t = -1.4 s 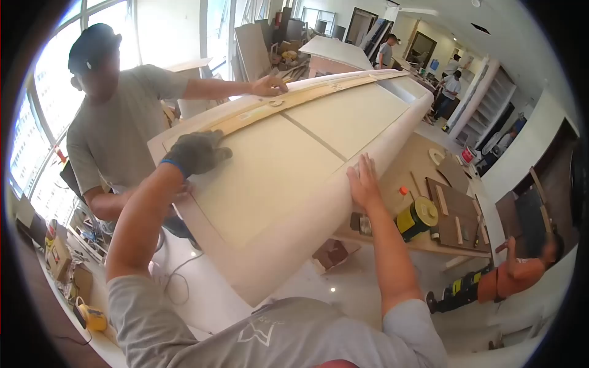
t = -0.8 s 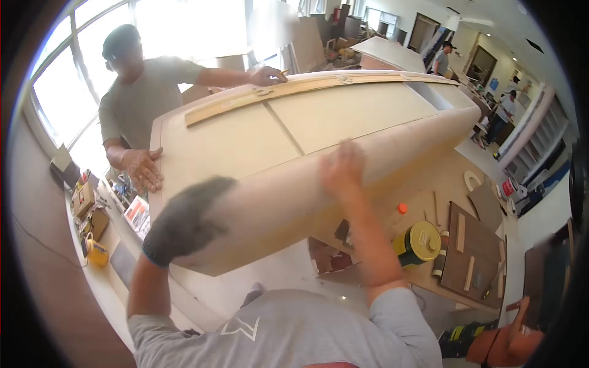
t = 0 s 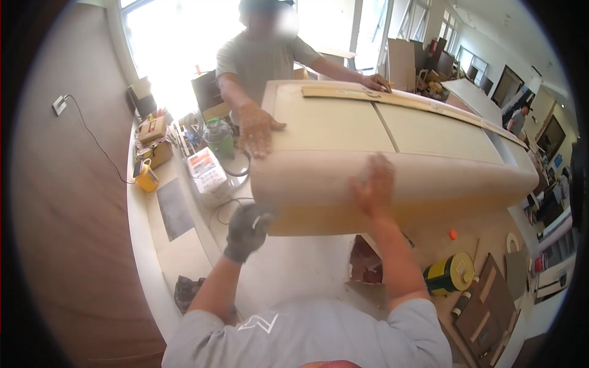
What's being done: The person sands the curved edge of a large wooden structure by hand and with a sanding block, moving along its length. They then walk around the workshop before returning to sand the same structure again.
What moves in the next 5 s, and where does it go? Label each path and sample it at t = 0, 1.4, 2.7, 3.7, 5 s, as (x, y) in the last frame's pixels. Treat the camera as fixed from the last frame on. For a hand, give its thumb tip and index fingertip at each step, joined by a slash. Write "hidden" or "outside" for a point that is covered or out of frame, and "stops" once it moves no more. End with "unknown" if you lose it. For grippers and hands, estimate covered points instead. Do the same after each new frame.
small sanding block: (267, 213) (313, 149) (258, 160) (244, 177) hidden
left hand: (269, 217)/(272, 207) (315, 154)/(314, 143) (271, 150)/(259, 140) (246, 186)/(246, 173) (240, 292)/(238, 292)
right hand: (353, 178)/(372, 155) (409, 178)/(424, 158) (394, 174)/(415, 154) (277, 195)/(281, 166) (259, 190)/(272, 155)

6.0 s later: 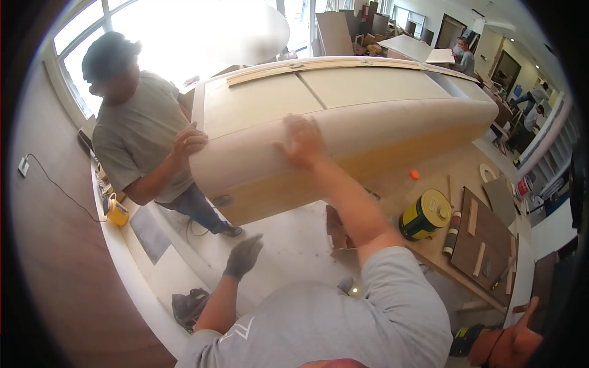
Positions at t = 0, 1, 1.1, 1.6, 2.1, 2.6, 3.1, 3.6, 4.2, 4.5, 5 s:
small sanding block: (258, 241) (220, 199) hidden hidden hidden hidden (248, 264) (343, 121) (342, 113) (341, 112) (332, 114)
left hand: (260, 245)/(260, 237) (221, 204)/(226, 194) (219, 231)/(225, 224) (221, 306)/(221, 303) (232, 300)/(232, 301) (239, 297)/(240, 298) (248, 263)/(248, 262) (345, 130)/(343, 116) (344, 117)/(340, 107) (345, 117)/(338, 110) (337, 118)/(328, 111)
right hand: (274, 141)/(288, 117) (243, 147)/(258, 123) (246, 143)/(263, 120) (218, 160)/(230, 133) (200, 174)/(209, 142) (195, 176)/(207, 141) (300, 137)/(314, 112) (374, 118)/(382, 103) (430, 102)/(436, 97) (439, 106)/(443, 100) (444, 102)/(452, 98)

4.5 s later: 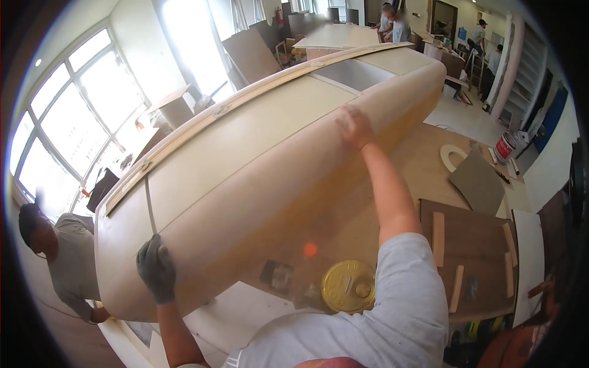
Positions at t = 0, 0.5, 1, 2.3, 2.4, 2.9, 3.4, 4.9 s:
small sanding block: (158, 242) (158, 242) (160, 242) (174, 353) (175, 353) (176, 357) hidden hidden
left hand: (162, 248)/(157, 239) (161, 247)/(155, 238) (163, 247)/(156, 235) (176, 354)/(173, 349) (177, 355)/(175, 349) (178, 359)/(176, 354) (192, 356)/(193, 351) (369, 343)/(366, 341)
right hand: (335, 121)/(342, 107) (345, 109)/(359, 95) (270, 176)/(287, 142) (130, 321)/(111, 308) (127, 320)/(109, 309) (130, 325)/(112, 310) (136, 321)/(114, 311) outside

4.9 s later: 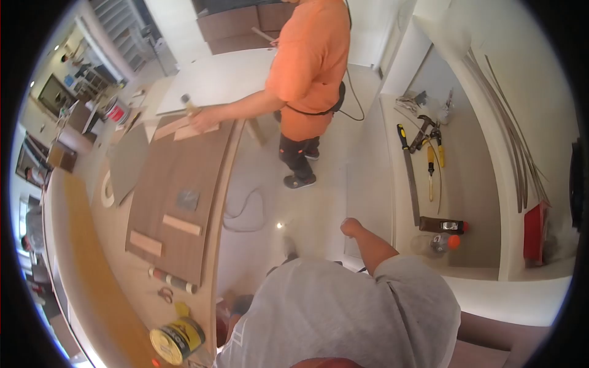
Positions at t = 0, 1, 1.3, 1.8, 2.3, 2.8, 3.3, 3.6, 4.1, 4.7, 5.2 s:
small sanding block: hidden hidden hidden hidden hidden hidden hidden hidden hidden (241, 30) (181, 57)
left hand: (252, 297)/(252, 298) (268, 215)/(265, 220) (271, 216)/(267, 222) (281, 239)/(277, 247) (295, 221)/(299, 232) (308, 186)/(306, 198) (201, 95)/(197, 92) (231, 85)/(227, 84) (286, 48)/(286, 51) (243, 28)/(241, 31) (182, 53)/(181, 59)
right hand: (346, 230)/(348, 230) (340, 115)/(350, 116) (336, 118)/(342, 115) (331, 138)/(333, 135) (316, 124)/(307, 124) (318, 90)/(317, 92) (349, 93)/(350, 95) (352, 71)/(352, 73) (339, 53)/(340, 56) (299, 44)/(300, 44) (224, 43)/(225, 44)

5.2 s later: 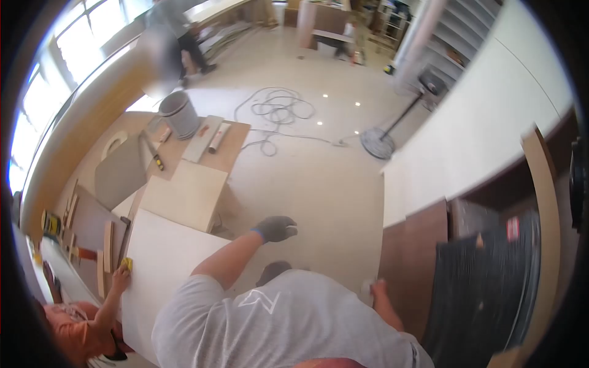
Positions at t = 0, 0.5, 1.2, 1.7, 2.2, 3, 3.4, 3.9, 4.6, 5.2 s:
small sanding block: (291, 227) (286, 107) (219, 72) (146, 51) (126, 51) (128, 49) (133, 46) stops
left hand: (295, 232)/(293, 225) (289, 102)/(284, 103) (226, 74)/(219, 72) (150, 52)/(146, 49) (131, 53)/(127, 52) (131, 51)/(130, 47) (133, 51)/(132, 46) stops
right hand: (370, 285)/(373, 284) (289, 120)/(289, 115) (267, 64)/(271, 67) (219, 54)/(223, 56) (165, 41)/(166, 42) (135, 46)/(132, 47) stops

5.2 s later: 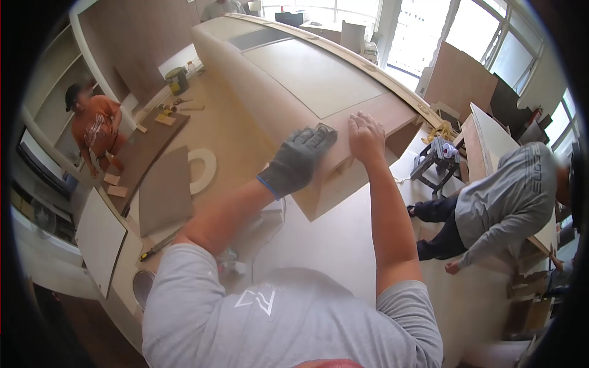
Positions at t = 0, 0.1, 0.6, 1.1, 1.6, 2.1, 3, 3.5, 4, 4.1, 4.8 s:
small sanding block: (326, 132) (314, 119) (314, 121) (325, 131) (312, 116) (319, 138) (323, 128) (332, 142) (357, 132) (347, 141) (311, 114)
left hand: (313, 146)/(331, 128) (302, 138)/(317, 118) (299, 138)/(315, 118) (310, 145)/(326, 126) (303, 136)/(316, 113) (308, 158)/(326, 135) (312, 151)/(329, 129) (324, 166)/(340, 145) (350, 158)/(363, 136) (340, 168)/(356, 143) (313, 138)/(321, 117)
right hand: (351, 119)/(352, 114) (350, 122)/(351, 117) (350, 121)/(350, 117) (349, 119)/(349, 114) (348, 122)/(349, 118) (352, 119)/(352, 115) (334, 167)/(361, 153) (317, 189)/(357, 159) (317, 191)/(356, 160) (320, 198)/(358, 165) (310, 183)/(356, 162)

